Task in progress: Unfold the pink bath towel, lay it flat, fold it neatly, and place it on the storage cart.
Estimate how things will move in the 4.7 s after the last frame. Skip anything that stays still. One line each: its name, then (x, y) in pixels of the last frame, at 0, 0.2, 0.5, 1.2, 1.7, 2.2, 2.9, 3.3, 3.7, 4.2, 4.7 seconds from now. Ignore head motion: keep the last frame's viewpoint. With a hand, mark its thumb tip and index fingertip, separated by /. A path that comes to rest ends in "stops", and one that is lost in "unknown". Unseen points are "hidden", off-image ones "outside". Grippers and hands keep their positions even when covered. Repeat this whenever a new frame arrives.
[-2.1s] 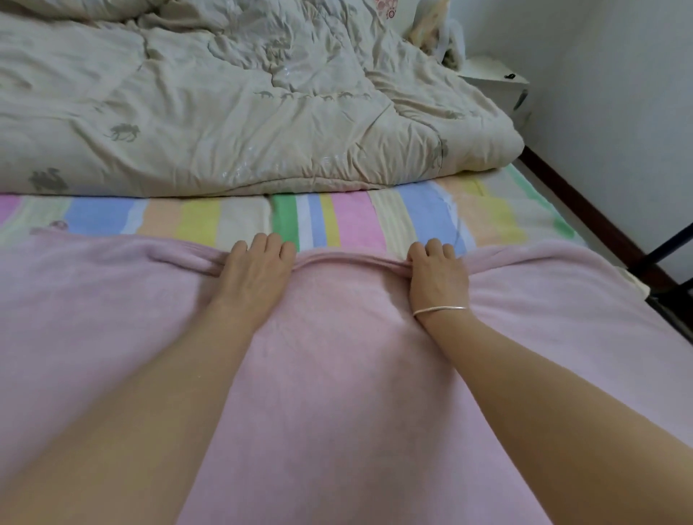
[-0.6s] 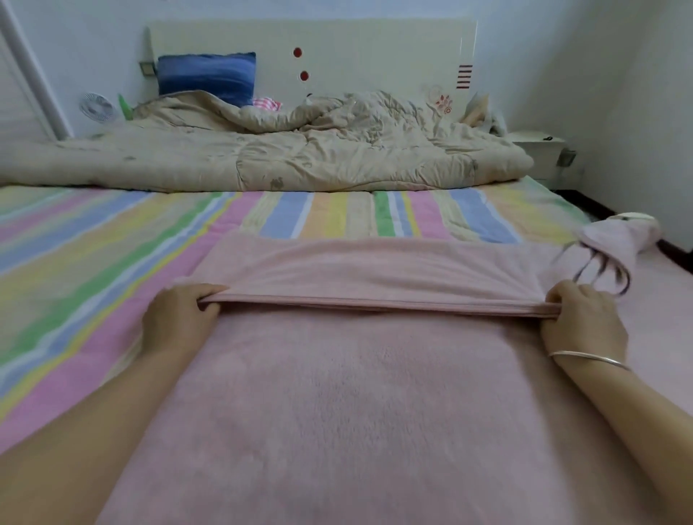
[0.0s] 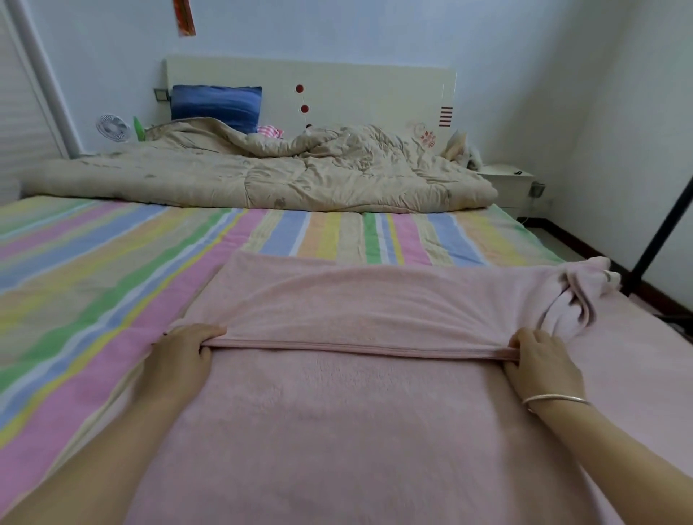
pink bath towel: (374, 384) (367, 385) (352, 395) (350, 439) (384, 427) (417, 374) (494, 364) (492, 396) (489, 371) (483, 355) (472, 369)
left hand: (199, 350)/(220, 331) (196, 354)/(201, 335) (177, 348)/(197, 331) (159, 360)/(173, 350) (347, 372)/(354, 336) (523, 354)/(511, 326) (526, 378)/(562, 331) (543, 404)/(553, 357) (600, 355)/(572, 331) (581, 329)/(539, 297) (569, 331)/(529, 307)
right hand: (512, 359)/(515, 348) (483, 360)/(474, 337) (474, 360)/(463, 348) (493, 395)/(483, 382) (538, 387)/(538, 360) (577, 328)/(606, 328) outside outside outside (622, 281)/(618, 293) (633, 293)/(628, 309)

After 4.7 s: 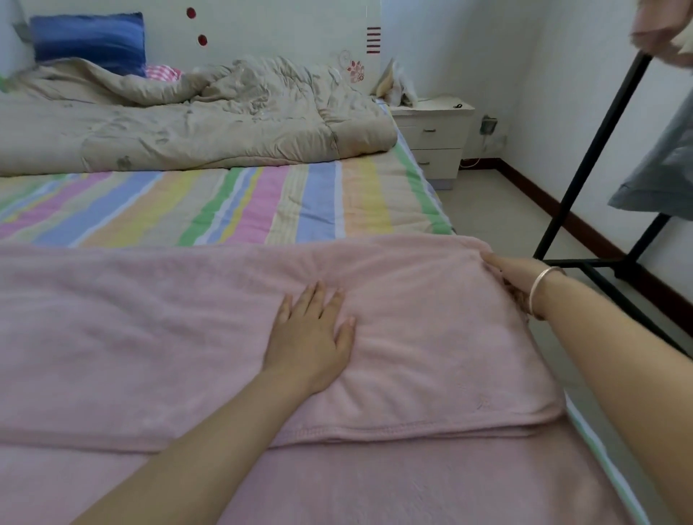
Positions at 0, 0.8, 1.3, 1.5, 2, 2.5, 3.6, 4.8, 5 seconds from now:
pink bath towel: (244, 373) (181, 458) outside outside outside (13, 518) (135, 354) (113, 319) (106, 323)
left hand: (350, 320)/(340, 283) (276, 445)/(278, 370) outside/(80, 516) outside outside outside outside outside outside
right hand: (474, 254)/(475, 274) (386, 358)/(398, 309) outside/(278, 449) outside outside outside/(287, 476) (80, 342)/(96, 335) outside outside

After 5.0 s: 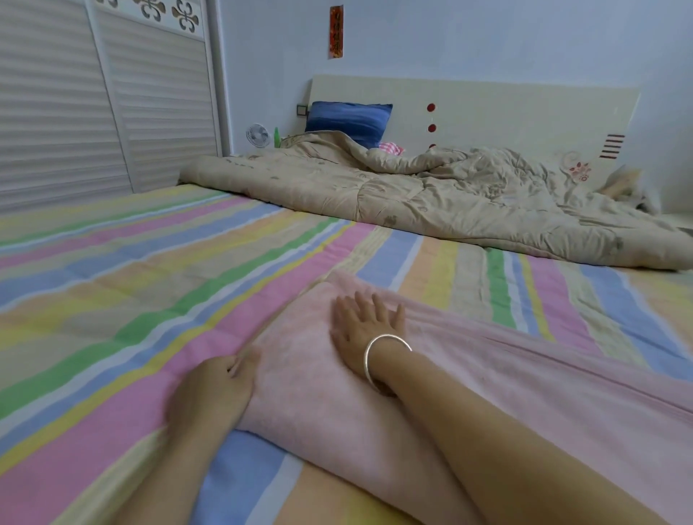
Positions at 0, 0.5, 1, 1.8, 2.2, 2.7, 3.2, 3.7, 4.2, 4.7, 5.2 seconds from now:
pink bath towel: (487, 406) (607, 475) outside outside outside outside outside outside outside outside outside
left hand: (255, 346)/(237, 380) (523, 474)/(483, 394) outside outside outside outside outside outside outside (609, 519)/outside outside
right hand: (334, 323)/(339, 294) (573, 503)/(561, 482) outside outside outside outside outside outside unknown

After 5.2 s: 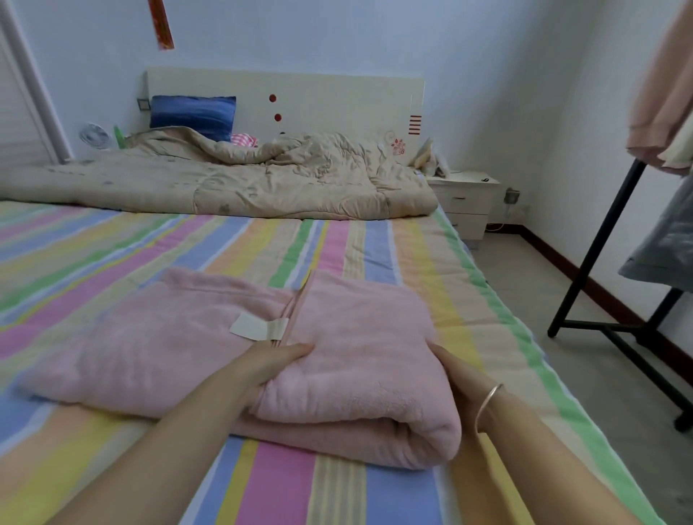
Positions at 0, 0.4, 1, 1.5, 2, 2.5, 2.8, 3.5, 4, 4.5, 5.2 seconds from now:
pink bath towel: (276, 363) (319, 357) (308, 368) (309, 365) (317, 367) (387, 325) (406, 362) (408, 369) (358, 371) (360, 372) (348, 376)
left hand: (315, 349)/(306, 356) (345, 362)/(331, 353) (301, 353)/(301, 356) (153, 403)/(163, 394) (148, 337)/(137, 358) (445, 299)/(430, 311) (504, 391)/(503, 387) (351, 364)/(333, 386) (318, 299)/(315, 278) (321, 340)/(301, 311) (292, 348)/(288, 361)
right hand: (416, 344)/(408, 369) (458, 348)/(467, 341) (342, 361)/(352, 331) (277, 361)/(303, 332) (281, 366)/(304, 334) (483, 309)/(447, 314) (507, 302)/(482, 339) (475, 350)/(468, 361) (380, 424)/(383, 452) (362, 329)/(377, 302) (392, 347)/(438, 361)

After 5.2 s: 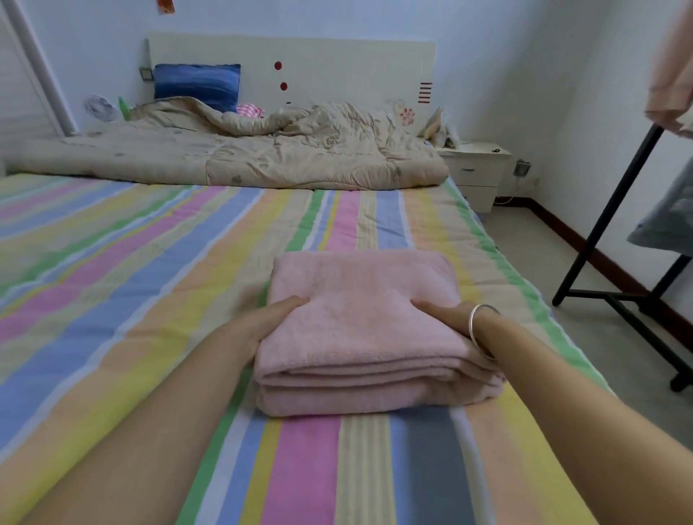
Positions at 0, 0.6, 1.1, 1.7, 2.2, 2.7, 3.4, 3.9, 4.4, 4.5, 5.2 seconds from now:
pink bath towel: (368, 328) outside outside outside outside outside outside outside stops
left hand: (318, 300)/(312, 315) outside unknown
right hand: (411, 300)/(452, 316) outside/(67, 396) unknown

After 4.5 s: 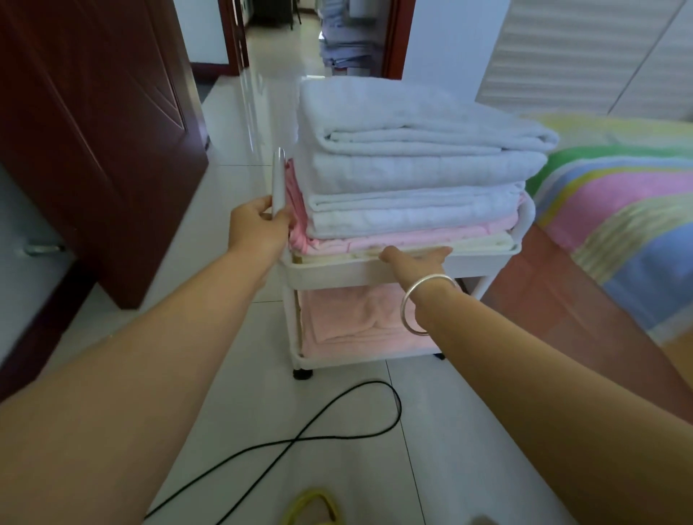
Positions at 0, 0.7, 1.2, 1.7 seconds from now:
white wheeled storage cart: (390, 268) (184, 336) outside outside
left hand: (287, 210)/(294, 202) outside outside outside
right hand: (385, 248)/(450, 247) (198, 331)/(262, 271) outside/(81, 268) outside

